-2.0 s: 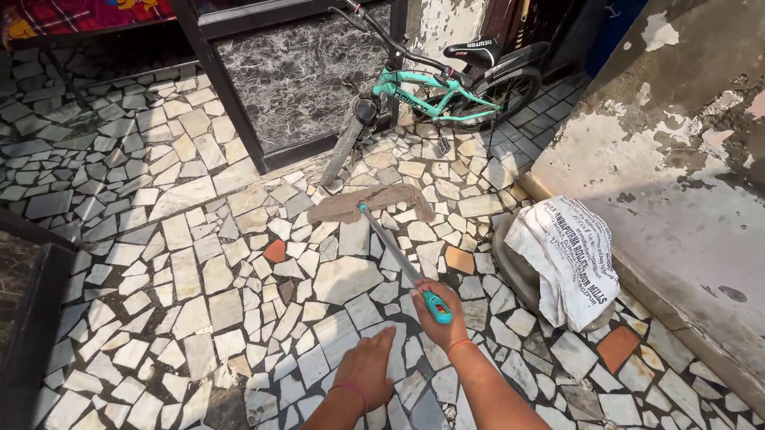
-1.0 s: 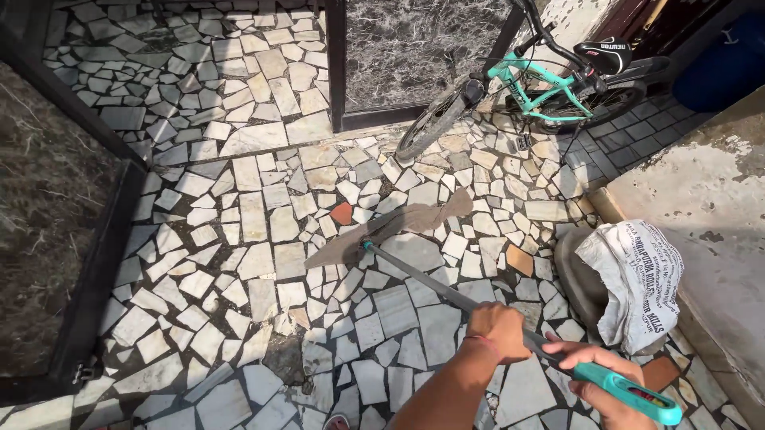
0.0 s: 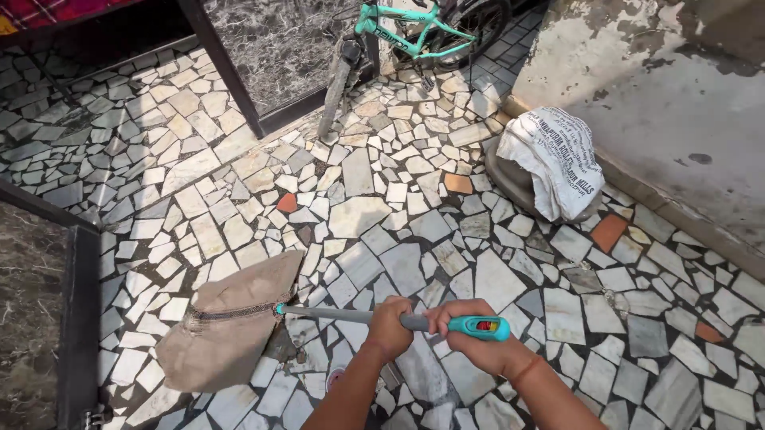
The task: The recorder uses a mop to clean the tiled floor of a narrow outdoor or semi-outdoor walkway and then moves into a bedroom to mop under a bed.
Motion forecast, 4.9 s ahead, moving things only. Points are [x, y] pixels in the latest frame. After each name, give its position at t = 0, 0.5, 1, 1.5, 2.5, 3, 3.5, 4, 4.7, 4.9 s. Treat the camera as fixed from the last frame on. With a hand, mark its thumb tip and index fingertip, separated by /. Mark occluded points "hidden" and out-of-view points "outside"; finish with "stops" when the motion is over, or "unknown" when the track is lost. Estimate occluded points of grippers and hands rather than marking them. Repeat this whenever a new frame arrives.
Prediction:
grey and teal floor mop: [362, 317] outside [632, 410] [361, 238] [285, 332] [165, 184] [94, 208] [192, 367] hidden outside
brown mop cloth: [229, 320] [549, 338] [500, 274] [319, 177] [232, 231] [152, 132] [60, 149] [79, 299] outside outside
left hand: [407, 321]/[406, 318] outside outside [387, 289]/[389, 273] [307, 384]/[327, 382] [197, 220]/[199, 220] [144, 249]/[148, 244] [260, 390]/[282, 385] outside outside
right hand: [452, 338]/[446, 338] outside outside [393, 293]/[391, 285] outside [134, 228]/[131, 221] [76, 249]/[69, 244] outside unknown

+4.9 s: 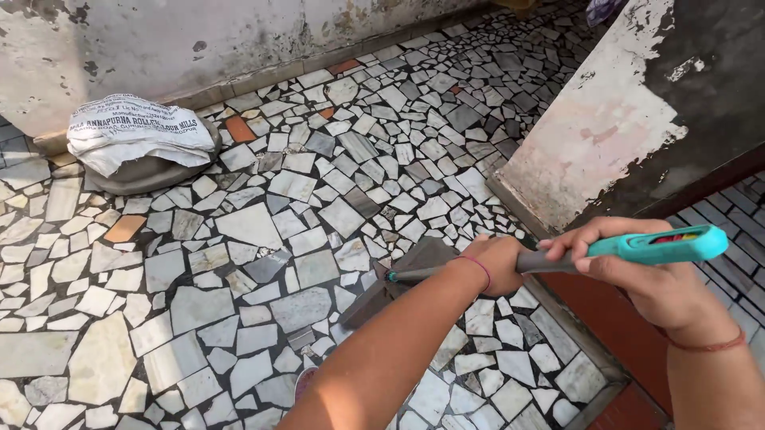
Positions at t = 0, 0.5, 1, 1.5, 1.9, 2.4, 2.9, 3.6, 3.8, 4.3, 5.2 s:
grey and teal floor mop: [526, 262] [238, 210] [271, 212] [522, 299] [550, 291] [504, 165] [510, 163] [714, 303] [727, 302] [513, 243] [496, 397]
brown mop cloth: [400, 277] [204, 190] [218, 175] [444, 241] [509, 238] [485, 146] [487, 131] [605, 236] [610, 244] [451, 233] outside
left hand: [515, 281]/[522, 275] [273, 247]/[278, 240] [296, 256]/[295, 224] [545, 349]/[549, 305] [553, 332]/[557, 323] [501, 207]/[507, 196] [505, 205]/[511, 199] [745, 355]/[744, 342] outside [547, 249]/[540, 248] [501, 370]/[491, 369]
right hand: [580, 265]/[574, 261] [280, 252]/[276, 247] [310, 244]/[308, 241] [612, 385]/[612, 383] [613, 386]/[614, 377] [540, 192]/[542, 188] [551, 186]/[554, 190] outside outside [630, 215]/[624, 220] [580, 327]/[582, 327]

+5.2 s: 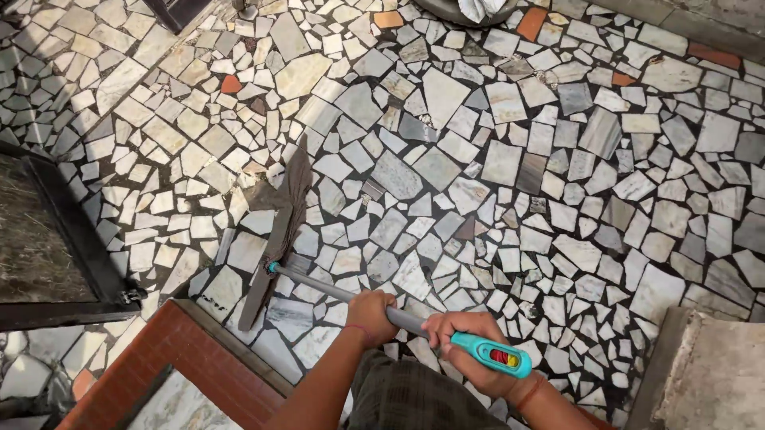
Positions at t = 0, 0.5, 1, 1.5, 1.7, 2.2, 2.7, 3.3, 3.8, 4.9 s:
grey and teal floor mop: [353, 297] [538, 418] [326, 359] [316, 419] outside outside outside outside outside outside
brown mop cloth: [285, 215] [398, 352] [254, 349] [242, 380] outside outside outside outside outside outside
left hand: [397, 321]/[394, 312] outside [387, 386]/[387, 371] [363, 417]/[364, 401] outside outside outside outside outside outside
right hand: [449, 347]/[451, 351] outside outside outside outside outside outside outside outside outside

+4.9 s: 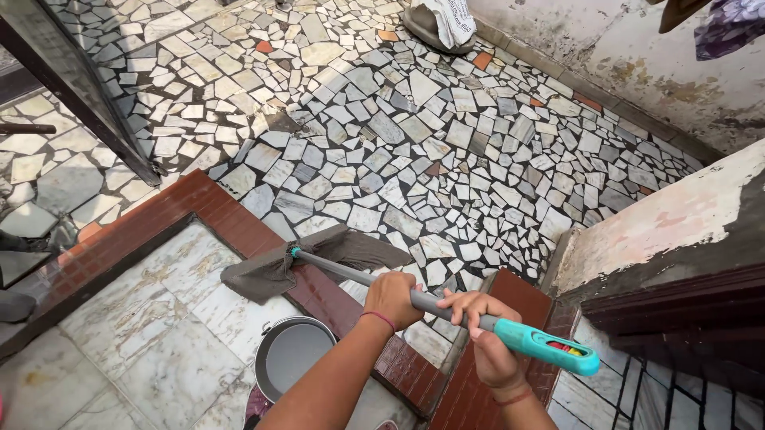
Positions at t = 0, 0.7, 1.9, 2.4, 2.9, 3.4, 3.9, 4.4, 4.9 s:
grey and teal floor mop: [371, 281] [126, 214] outside outside [561, 370] outside outside hidden outside
brown mop cloth: [308, 258] [61, 177] outside [405, 406] [521, 284] [482, 405] outside outside outside
left hand: [422, 289]/[410, 296] [195, 225]/[188, 236] outside outside [573, 424]/[570, 408] outside outside unknown
right hand: [474, 336]/[468, 332] [183, 254]/[168, 248] outside outside outside outside unknown

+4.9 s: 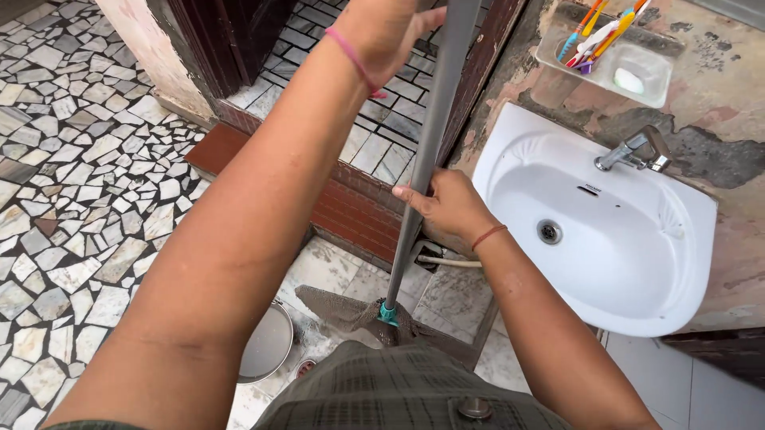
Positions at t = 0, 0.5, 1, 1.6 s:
grey and teal floor mop: [421, 179] [429, 155] [424, 141] [412, 171]
brown mop cloth: [377, 320] [401, 295] [405, 268] [445, 252]
right hand: [399, 194]/[414, 195] [435, 145]/[436, 102] [418, 257]/[424, 246] [467, 212]/[466, 202]

